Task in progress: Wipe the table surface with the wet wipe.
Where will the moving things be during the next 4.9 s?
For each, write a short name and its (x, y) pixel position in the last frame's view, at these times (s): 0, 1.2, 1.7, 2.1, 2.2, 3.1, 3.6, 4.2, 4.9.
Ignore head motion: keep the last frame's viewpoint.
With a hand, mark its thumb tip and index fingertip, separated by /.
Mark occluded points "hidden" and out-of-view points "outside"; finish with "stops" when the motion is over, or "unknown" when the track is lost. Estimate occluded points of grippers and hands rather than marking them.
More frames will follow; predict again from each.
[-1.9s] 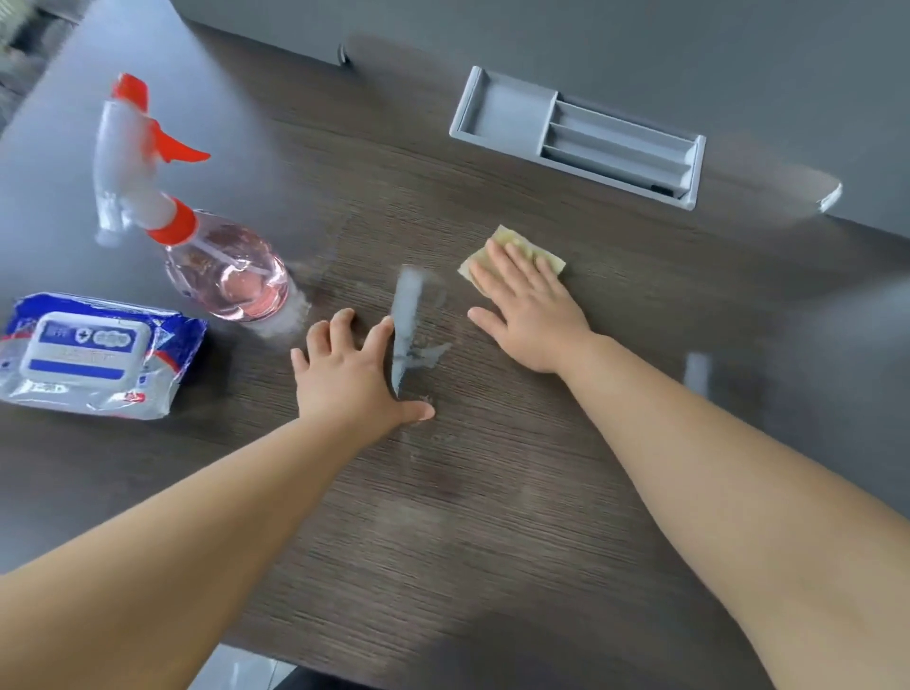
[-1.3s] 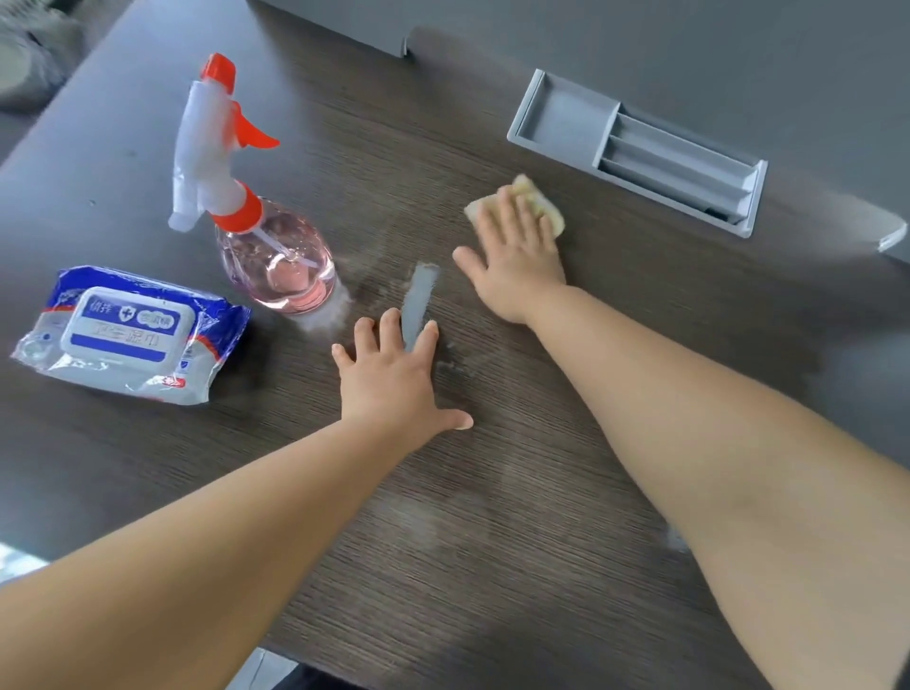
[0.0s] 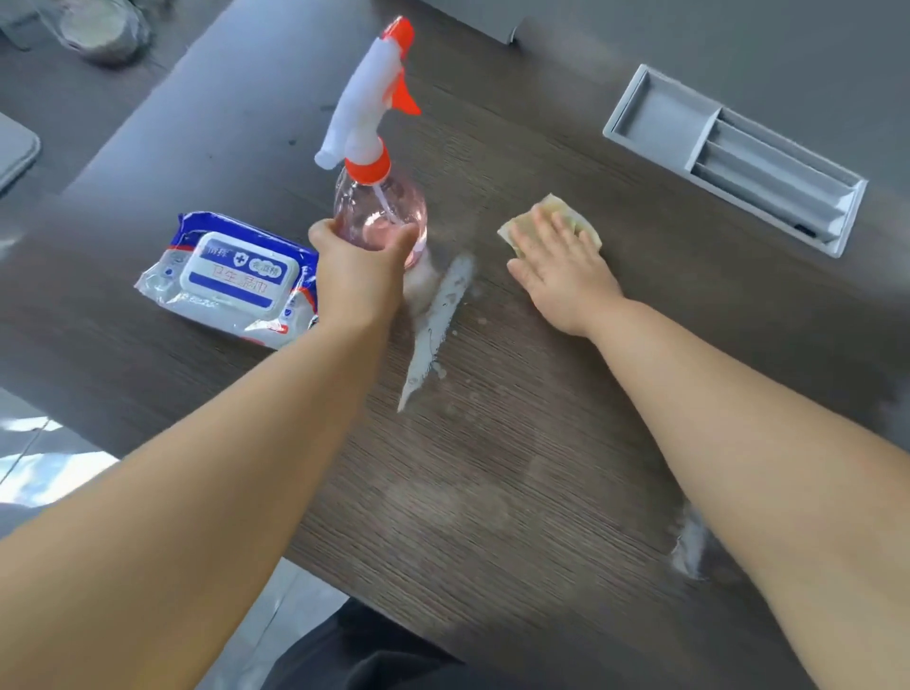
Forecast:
pink spray bottle with orange trigger: (374, 188) (376, 156) stops
yellow-stained wet wipe: (549, 230) (502, 259) (514, 331) (524, 371) (478, 399) (437, 321) (415, 318) (332, 460) (358, 510)
left hand: (418, 221)/(348, 222) (403, 403)/(394, 383) (412, 406)/(400, 371) (395, 441)/(394, 393) (388, 453)/(386, 406) (289, 490)/(292, 432) (284, 507)/(299, 440) (203, 502)/(223, 446) (273, 550)/(296, 499)
right hand: (512, 262)/(516, 220) (459, 298)/(466, 250) (459, 371)/(481, 316) (463, 410)/(485, 351) (440, 457)/(437, 391) (398, 355)/(407, 306) (357, 350)/(379, 298) (293, 529)/(301, 455) (287, 565)/(329, 498)

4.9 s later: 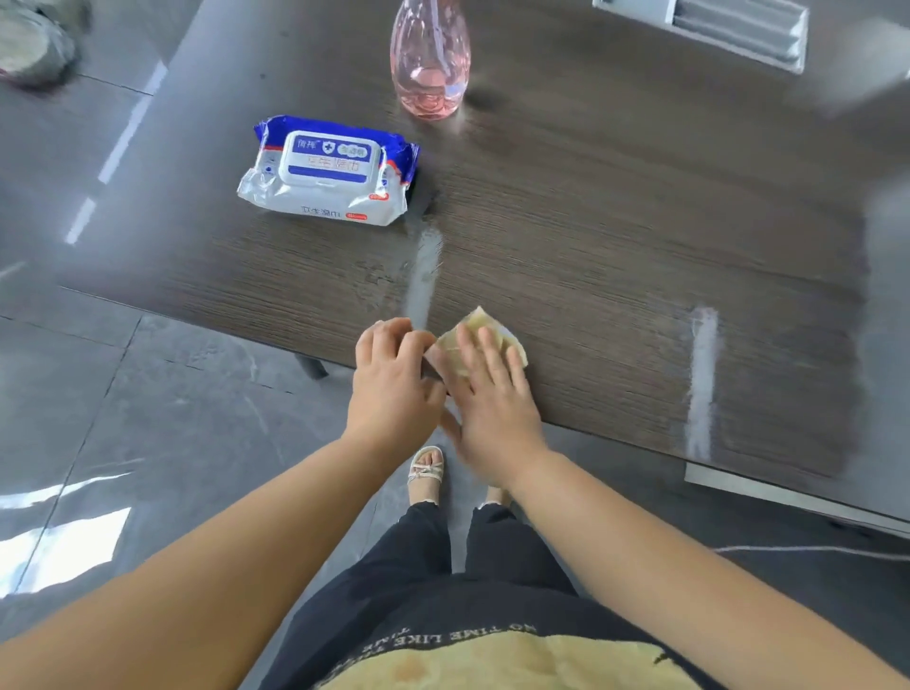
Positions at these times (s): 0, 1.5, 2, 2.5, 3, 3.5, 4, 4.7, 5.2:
yellow-stained wet wipe: (476, 344) (789, 449) (770, 421) (679, 345) (702, 269) (599, 234) (546, 337) (758, 431) (824, 410)
left hand: (427, 374)/(426, 340) (581, 418)/(580, 374) (602, 413)/(587, 361) (604, 367)/(588, 326) (563, 337)/(565, 317) (520, 358)/(486, 282) (511, 344)/(488, 287) (637, 438)/(637, 383) (670, 442)/(665, 387)
right hand: (433, 397)/(444, 349) (745, 448)/(768, 417) (716, 422)/(729, 389) (663, 385)/(644, 332) (663, 284)/(675, 250) (543, 261)/(558, 221) (523, 399)/(510, 358) (703, 445)/(713, 406) (777, 412)/(795, 375)

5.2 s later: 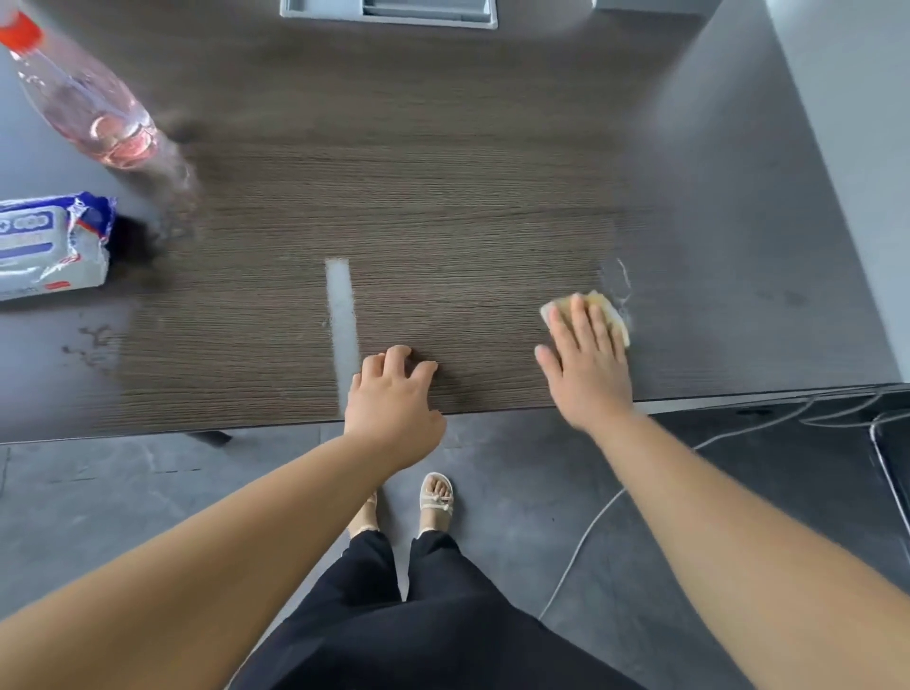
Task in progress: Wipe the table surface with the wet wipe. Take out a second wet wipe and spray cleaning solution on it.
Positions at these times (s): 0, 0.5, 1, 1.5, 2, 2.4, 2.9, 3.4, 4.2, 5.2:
yellow-stained wet wipe: (586, 324) (578, 369) (470, 358) (353, 351) (265, 419) (196, 401) (26, 362) (29, 348) stops
left hand: (439, 402)/(431, 351) (489, 389)/(486, 340) (391, 386)/(388, 346) (251, 409)/(241, 372) (219, 412)/(219, 373) (199, 392)/(191, 387) outside outside (2, 259)/outside (43, 223)/(31, 233)
right hand: (542, 341)/(559, 301) (526, 397)/(545, 360) (435, 399)/(438, 364) (360, 376)/(361, 357) (270, 427)/(241, 409) (194, 404)/(181, 381) (27, 366)/(37, 350) (71, 263)/(78, 261) outside/(12, 221) (57, 203)/(42, 195)

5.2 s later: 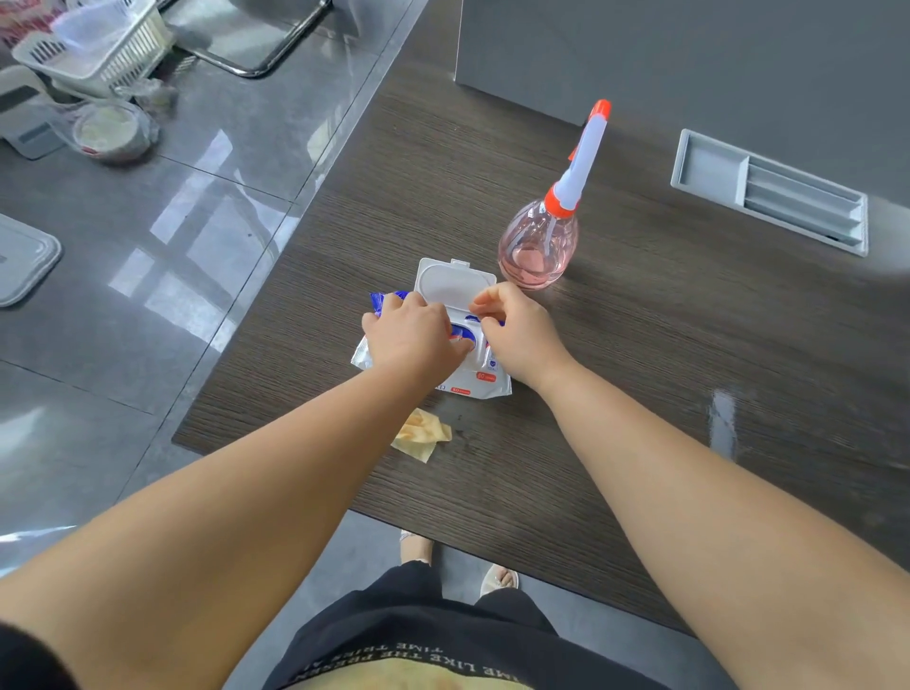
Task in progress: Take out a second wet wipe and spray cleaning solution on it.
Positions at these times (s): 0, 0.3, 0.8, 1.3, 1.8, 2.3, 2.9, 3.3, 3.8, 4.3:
clean white wet wipe: hidden hidden hidden hidden hidden hidden hidden (506, 299) (531, 293) (535, 436)
left hand: (472, 332)/(442, 326) (457, 328)/(442, 329) (397, 295)/(398, 303) (399, 309)/(397, 320) (402, 306)/(399, 317) (402, 304)/(402, 311) (406, 308)/(404, 312) (407, 307)/(404, 311) stops
right hand: (489, 319)/(475, 305) (488, 325)/(472, 310) (468, 340)/(462, 326) (436, 318)/(437, 313) (433, 322)/(441, 314) (457, 310)/(446, 302) (420, 310)/(423, 317) (568, 263)/(561, 260) (557, 202)/(546, 212) (463, 376)/(438, 319)

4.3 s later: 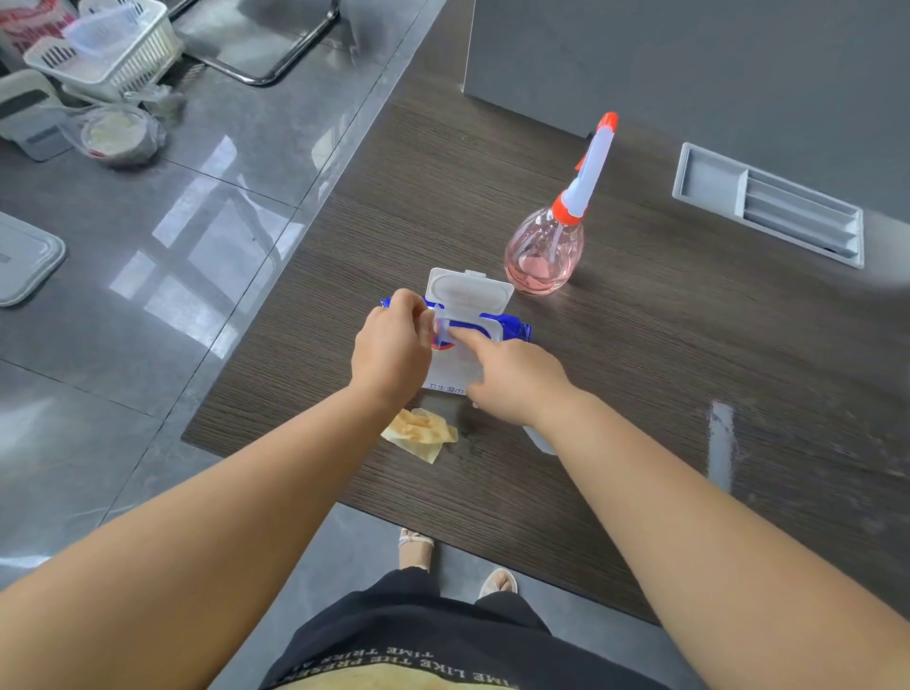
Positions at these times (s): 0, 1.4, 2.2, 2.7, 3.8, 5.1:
clean white wet wipe: (540, 438) (545, 422) (583, 424) (545, 459) (563, 455) (560, 452)
left hand: (422, 306)/(419, 312) (429, 340)/(446, 329) (567, 441)/(560, 422) (526, 430)/(505, 435) (513, 480)/(506, 473) (516, 434)/(508, 398)
right hand: (471, 378)/(447, 322) (499, 379)/(468, 340) (584, 347)/(565, 337) (606, 442)/(572, 417) (617, 457)/(596, 403) (550, 236)/(590, 173)

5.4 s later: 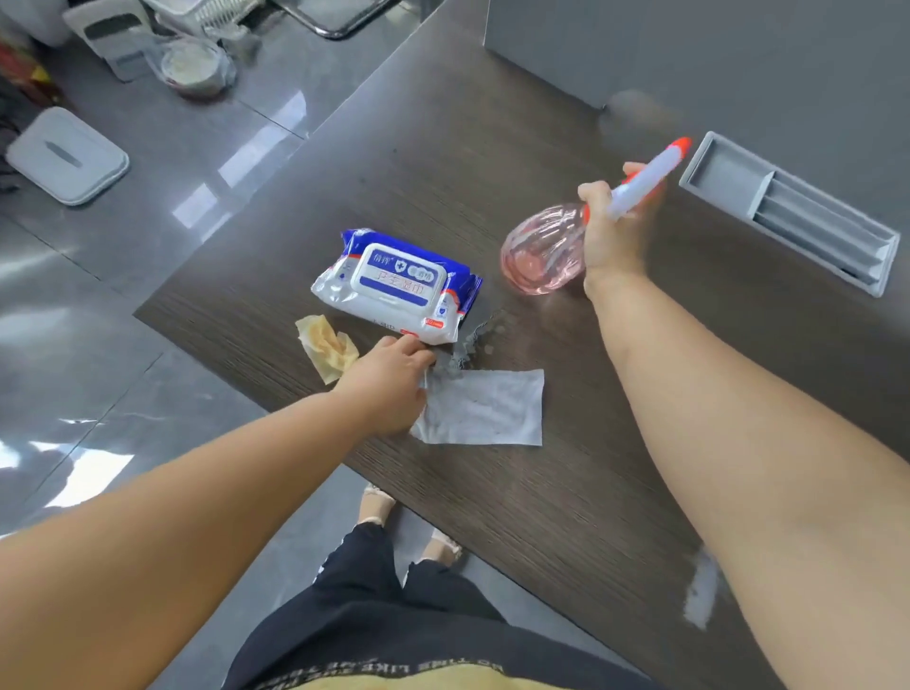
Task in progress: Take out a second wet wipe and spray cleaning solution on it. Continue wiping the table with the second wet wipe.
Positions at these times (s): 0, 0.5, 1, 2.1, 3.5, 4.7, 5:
pink spray bottle with orange trigger: (576, 232) (547, 449) (501, 553) (561, 272) (503, 183) stops
clean white wet wipe: (479, 407) (479, 407) (479, 407) (479, 407) (474, 406) (430, 402) (433, 400)
left hand: (429, 380)/(437, 342) (421, 391)/(436, 353) (442, 426)/(441, 356) (435, 413)/(449, 352) (413, 416)/(418, 369) (379, 416)/(395, 397) (389, 411)/(407, 386)
right hand: (579, 183)/(630, 161) (516, 370)/(522, 344) (462, 472)/(453, 433) (543, 207)/(553, 188) (493, 448)/(508, 403) (467, 394)/(464, 381) (408, 453)/(430, 389)

